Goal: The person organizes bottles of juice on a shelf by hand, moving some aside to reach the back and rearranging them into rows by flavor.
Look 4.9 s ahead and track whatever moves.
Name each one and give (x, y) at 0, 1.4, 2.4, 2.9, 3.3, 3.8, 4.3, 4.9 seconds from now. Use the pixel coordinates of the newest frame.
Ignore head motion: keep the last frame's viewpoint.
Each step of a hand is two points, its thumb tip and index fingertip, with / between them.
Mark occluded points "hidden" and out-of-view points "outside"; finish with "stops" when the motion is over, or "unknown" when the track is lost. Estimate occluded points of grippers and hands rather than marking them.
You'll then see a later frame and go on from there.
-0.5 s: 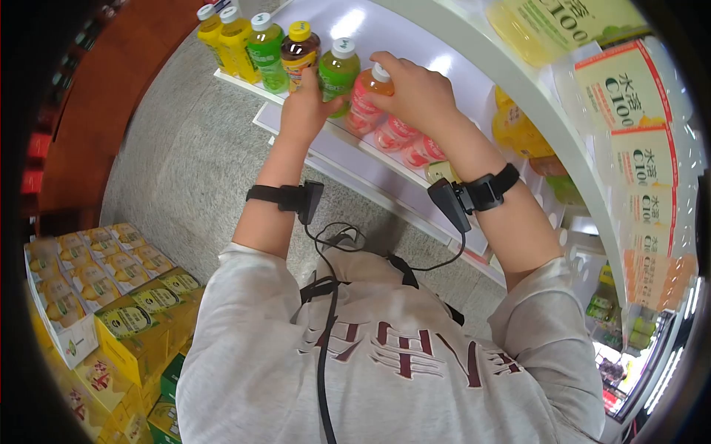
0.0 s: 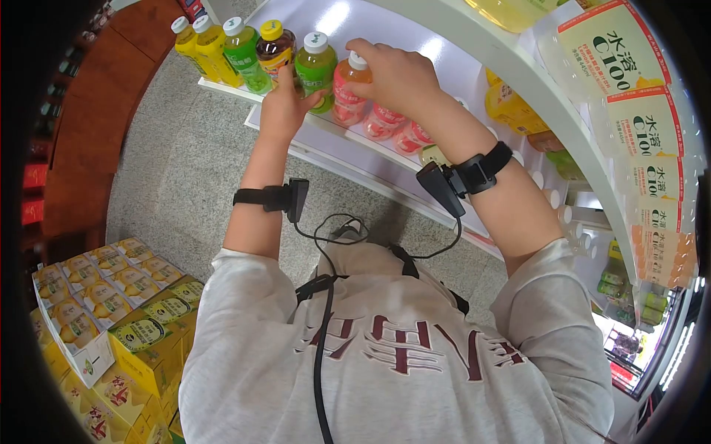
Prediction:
left hand: (324, 94)/(296, 72) (295, 99)/(276, 94) (266, 94)/(245, 80) (269, 90)/(246, 77) (264, 96)/(247, 82) (243, 89)/(221, 85) (245, 88)/(224, 83) (214, 14)/(192, 18)

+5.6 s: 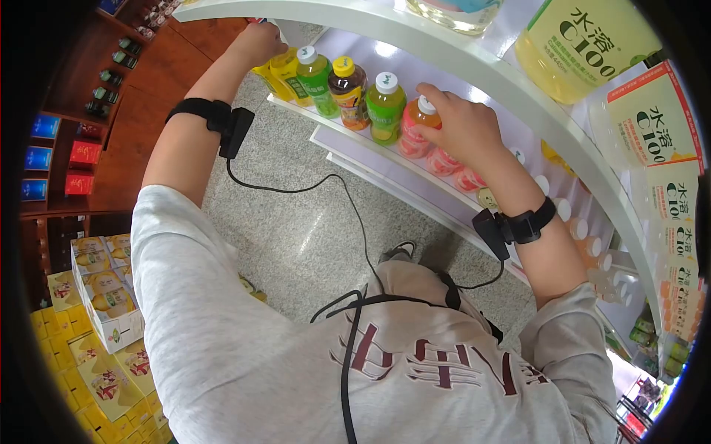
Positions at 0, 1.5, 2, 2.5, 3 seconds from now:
yellow bottle with white cap: (269, 75) (271, 80) (271, 80) (263, 68) (258, 64)
left hand: (284, 47)/(274, 40) (279, 57)/(281, 44) (282, 53)/(284, 41) (285, 99)/(267, 89) (290, 100)/(276, 90)

